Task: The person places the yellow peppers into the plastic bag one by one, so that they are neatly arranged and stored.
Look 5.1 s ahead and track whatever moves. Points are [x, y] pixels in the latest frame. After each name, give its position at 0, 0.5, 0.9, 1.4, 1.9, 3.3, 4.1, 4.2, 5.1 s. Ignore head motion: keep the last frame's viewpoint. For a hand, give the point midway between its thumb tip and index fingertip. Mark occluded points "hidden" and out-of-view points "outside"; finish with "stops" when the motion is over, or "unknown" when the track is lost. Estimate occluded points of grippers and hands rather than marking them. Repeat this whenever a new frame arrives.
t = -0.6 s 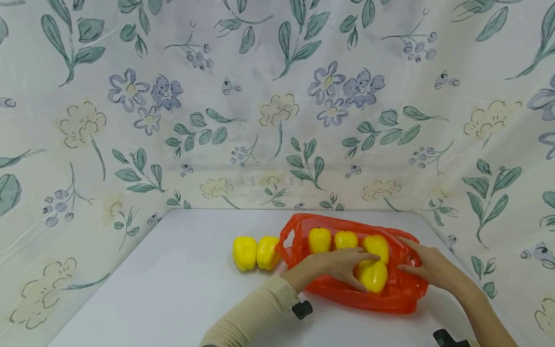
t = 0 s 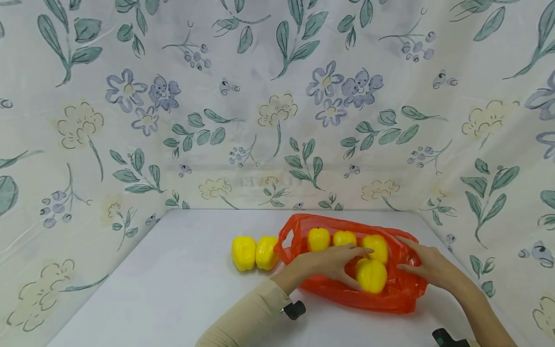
yellow bell pepper: [244, 253] [244, 253] [244, 253] [244, 253] [244, 253] [245, 253] [242, 247] [241, 245] [263, 233]
left hand: [361, 271] [311, 249] [267, 239] [241, 250] [238, 254] [240, 252] [236, 246] [235, 244] [254, 232]

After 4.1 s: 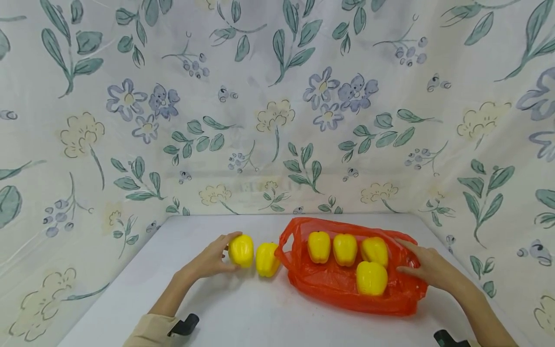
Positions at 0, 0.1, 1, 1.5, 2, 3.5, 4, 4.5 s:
yellow bell pepper: [241, 251] [240, 248] [261, 235] [291, 235] [316, 246] [343, 274] stops
left hand: [236, 251] [235, 249] [254, 236] [284, 236] [309, 247] [335, 273] stops

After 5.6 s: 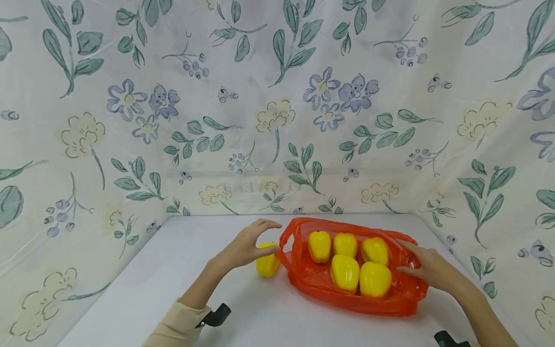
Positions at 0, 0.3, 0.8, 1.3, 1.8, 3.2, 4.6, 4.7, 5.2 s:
yellow bell pepper: [268, 260] [268, 260] [268, 260] [268, 260] [268, 260] [265, 250] [296, 237] [301, 238] [316, 253]
left hand: [275, 240] [263, 240] [257, 244] [258, 253] [261, 259] [259, 251] [290, 236] [296, 237] [311, 253]

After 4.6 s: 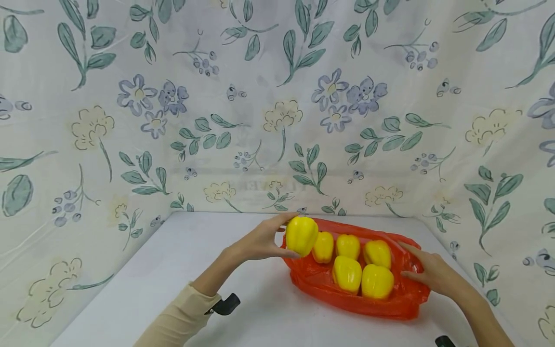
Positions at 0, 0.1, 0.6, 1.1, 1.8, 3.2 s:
yellow bell pepper: [302, 236] [306, 237] [320, 253] [321, 264] [321, 263] [319, 268]
left hand: [295, 236] [300, 237] [315, 253] [316, 263] [317, 262] [305, 261]

